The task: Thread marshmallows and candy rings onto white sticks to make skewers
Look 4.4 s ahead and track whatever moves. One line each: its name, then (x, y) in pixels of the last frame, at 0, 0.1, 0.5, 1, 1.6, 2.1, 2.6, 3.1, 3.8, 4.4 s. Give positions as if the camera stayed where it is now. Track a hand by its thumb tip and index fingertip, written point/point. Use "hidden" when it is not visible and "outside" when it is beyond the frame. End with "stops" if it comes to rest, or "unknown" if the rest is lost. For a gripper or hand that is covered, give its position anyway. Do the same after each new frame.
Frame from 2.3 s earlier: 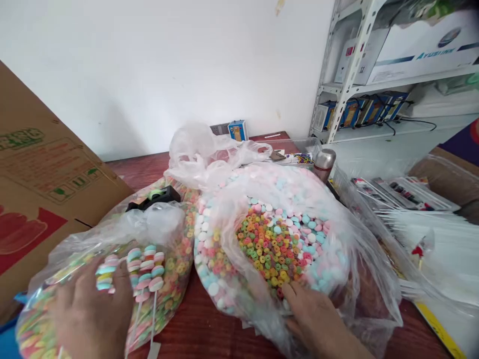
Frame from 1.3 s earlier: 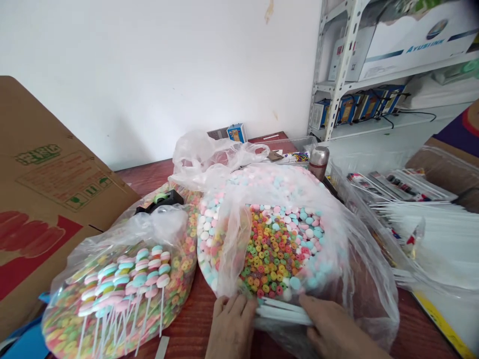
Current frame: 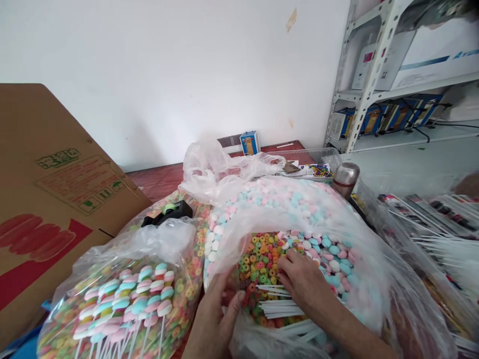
handful of red candy rings: hidden hidden hidden hidden hidden hidden (230, 260) (241, 266) (256, 274) (243, 270)
clear plastic bag of marshmallows and rings: (292, 261) (289, 259) (283, 235) (278, 247) (284, 249) stops
left hand: (245, 298)/(245, 274) (233, 284)/(231, 265) unknown
right hand: (281, 268)/(279, 273) (281, 270)/(279, 275) (264, 244)/(266, 249) (254, 201)/(254, 206) (295, 291)/(290, 295) (274, 257)/(269, 260) (268, 278)/(261, 275) (258, 280)/(255, 286) (274, 255)/(269, 256) (306, 253)/(299, 250)

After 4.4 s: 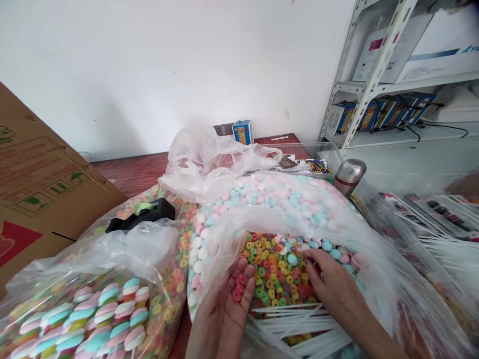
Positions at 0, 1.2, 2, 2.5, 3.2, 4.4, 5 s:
handful of red candy rings: (239, 288) (293, 327) (242, 295) (208, 278) (236, 293) (230, 291) (236, 299)
left hand: (230, 276)/(234, 259) (289, 300)/(294, 294) (236, 283)/(240, 263) (201, 268)/(202, 258) (230, 276)/(231, 259) (226, 276)/(226, 259) (232, 280)/(235, 267)
right hand: (310, 262)/(301, 258) (321, 282)/(312, 279) (319, 300)/(300, 288) (257, 281)/(249, 273) (270, 268)/(259, 264) (251, 252)/(254, 261) (256, 252)/(244, 251)

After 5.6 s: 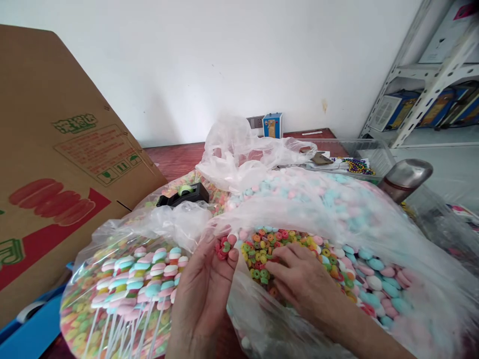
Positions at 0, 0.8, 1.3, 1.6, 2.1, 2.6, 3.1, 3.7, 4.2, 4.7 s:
handful of red candy rings: (223, 247) (208, 267) (205, 270) (220, 278) (231, 282) (242, 285) (251, 288) (247, 294) hidden hidden
clear plastic bag of marshmallows and rings: (318, 249) (313, 254) (315, 254) (313, 257) (314, 256) (310, 255) (311, 257) (315, 259) stops
left hand: (217, 239)/(217, 223) (198, 261)/(194, 237) (197, 265)/(191, 240) (221, 262)/(218, 244) (245, 266)/(243, 249) (247, 267)/(239, 254) (250, 269)/(243, 253) (249, 268)/(249, 260) (238, 270)/(232, 267) (239, 270)/(234, 267)
right hand: (280, 273)/(272, 270) (255, 306)/(247, 293) (259, 260)/(258, 265) (265, 252)/(260, 259) (274, 281)/(272, 291) (288, 277)/(290, 281) (297, 280)/(294, 284) (282, 267)/(269, 261) (298, 262)/(289, 260) (288, 277)/(287, 282)

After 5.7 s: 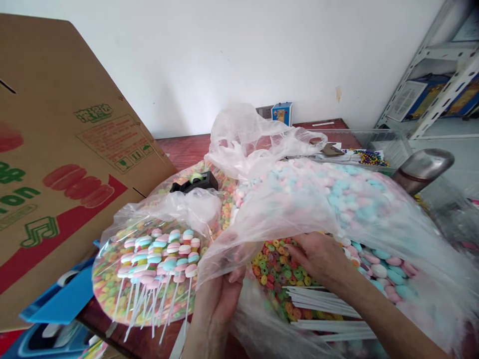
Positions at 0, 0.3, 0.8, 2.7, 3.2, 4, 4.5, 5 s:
bundle of white sticks: (322, 310) (322, 310) (322, 310) (392, 313) (328, 310) (356, 304) stops
clear plastic bag of marshmallows and rings: (318, 244) (318, 247) (320, 243) (337, 252) stops
white skewer stick: hidden hidden hidden hidden hidden (367, 312) (409, 282) (449, 254)
left hand: (232, 242)/(229, 238) (222, 235)/(218, 225) (234, 218)/(229, 208) unknown
right hand: (289, 244)/(290, 247) (291, 256)/(280, 253) (273, 274)/(255, 256) (330, 299)/(312, 282) (368, 296)/(353, 285) (382, 337)/(368, 320) (453, 281)/(426, 264) (454, 271)/(426, 259)

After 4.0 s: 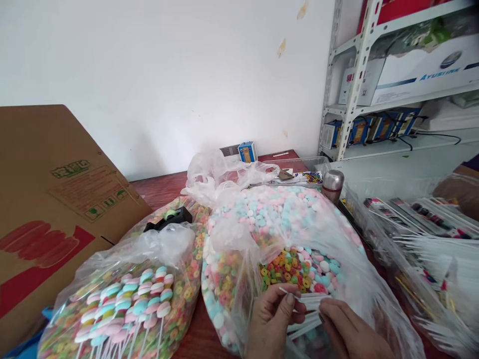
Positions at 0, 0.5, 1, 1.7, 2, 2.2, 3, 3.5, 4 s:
white skewer stick: (308, 301) (332, 269) (352, 242) (345, 252) (340, 260) (337, 259) (315, 277) (317, 279) (313, 268)
blue and pink marshmallow pair: hidden hidden hidden (327, 261) (324, 265) (324, 265) (301, 253) (306, 257) (317, 272)
left hand: (295, 293)/(298, 293) (321, 256)/(331, 253) (326, 242)/(327, 243) (335, 266)/(332, 253) (323, 259)/(324, 253) (320, 259)/(323, 254) (306, 254)/(300, 242) (306, 263)/(308, 251) (313, 279)/(321, 265)
right hand: (326, 323)/(316, 312) (359, 261)/(349, 254) (354, 253)/(344, 249) (334, 262)/(327, 256) (329, 271)/(322, 265) (328, 269)/(324, 269) (334, 300)/(318, 288) (328, 294)/(319, 302) (322, 276)/(317, 287)

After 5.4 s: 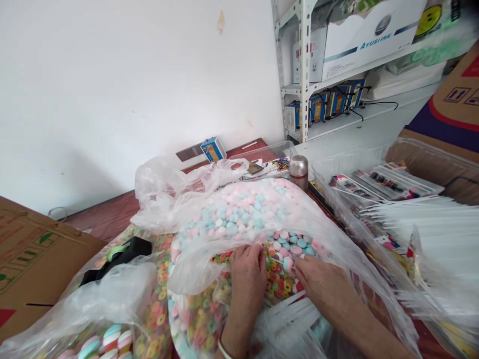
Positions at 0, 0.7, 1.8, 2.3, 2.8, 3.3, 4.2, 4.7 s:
white skewer stick: (290, 261) (281, 259) (316, 249) (311, 254) (306, 259) (306, 262) hidden hidden
blue and pink marshmallow pair: (289, 263) (284, 261) (314, 245) (309, 249) (302, 253) (303, 254) hidden hidden
yellow and green candy rings: hidden (264, 250) (309, 237) (304, 240) (298, 243) (299, 244) hidden hidden
pink and white marshmallow pair: hidden hidden (283, 235) (261, 272) (295, 289) (296, 292) (271, 271) (275, 274)
left hand: (262, 254)/(267, 255) (264, 254)/(268, 250) (298, 250)/(304, 251) (263, 277)/(258, 267) (295, 297)/(296, 292) (295, 296)/(290, 292) (271, 275)/(268, 267) (278, 279)/(274, 270)
right hand: (298, 267)/(296, 274) (294, 265)/(293, 278) (318, 256)/(307, 247) (307, 262)/(302, 265) (299, 273)/(302, 277) (297, 280)/(300, 283) unknown

